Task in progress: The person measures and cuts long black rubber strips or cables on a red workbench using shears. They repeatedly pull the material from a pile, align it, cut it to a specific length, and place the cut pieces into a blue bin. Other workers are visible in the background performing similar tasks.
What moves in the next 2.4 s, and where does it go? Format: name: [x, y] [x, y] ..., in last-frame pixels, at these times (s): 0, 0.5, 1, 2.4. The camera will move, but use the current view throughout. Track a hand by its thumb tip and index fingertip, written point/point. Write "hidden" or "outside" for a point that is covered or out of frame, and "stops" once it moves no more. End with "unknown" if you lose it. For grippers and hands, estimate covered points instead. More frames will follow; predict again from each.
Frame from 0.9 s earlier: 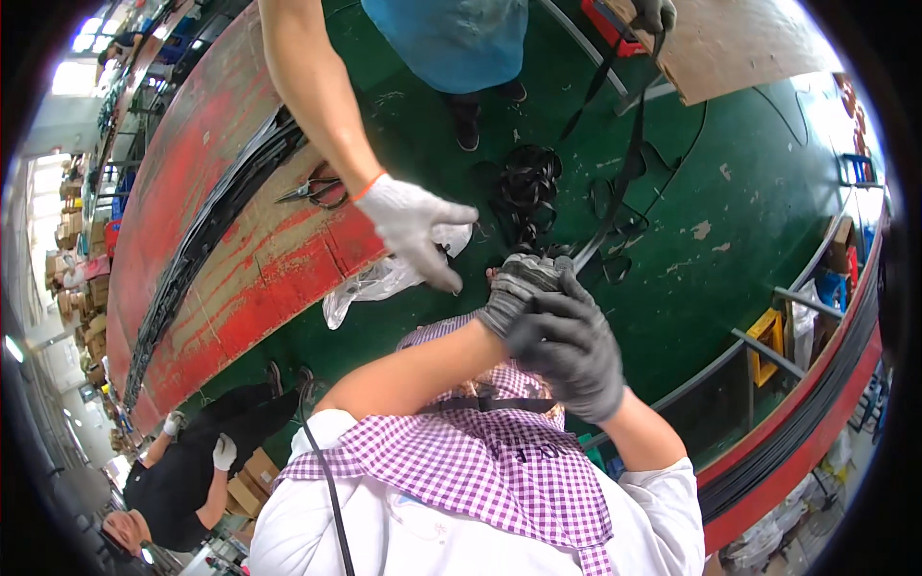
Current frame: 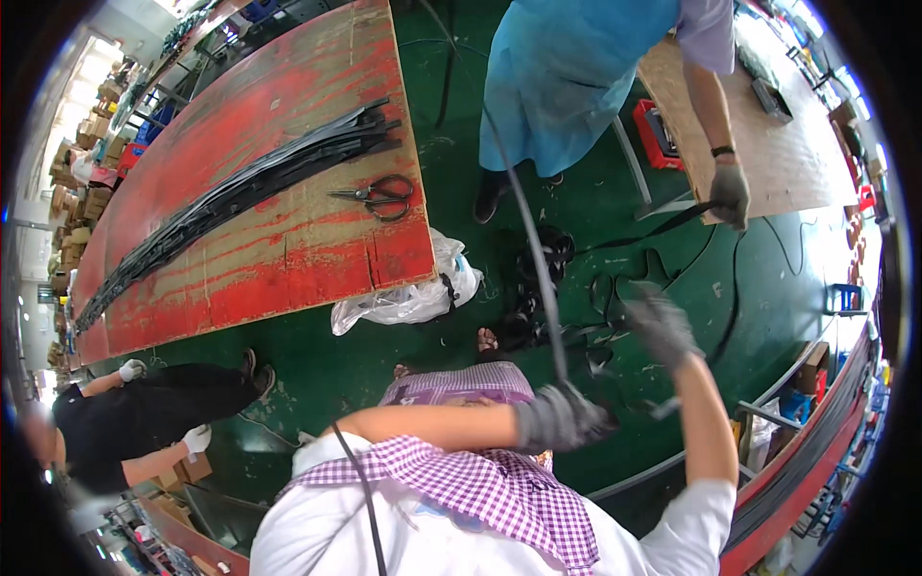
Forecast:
long black rubber strip: [549, 310] [419, 421] [307, 499] [280, 458]
left hand: [588, 433]/[595, 428] [564, 532]/[566, 522] [352, 554]/[344, 539] [242, 515]/[249, 518]
right hand: [633, 309]/[639, 292] [376, 395]/[379, 340] [294, 448]/[297, 449] [304, 394]/[310, 397]

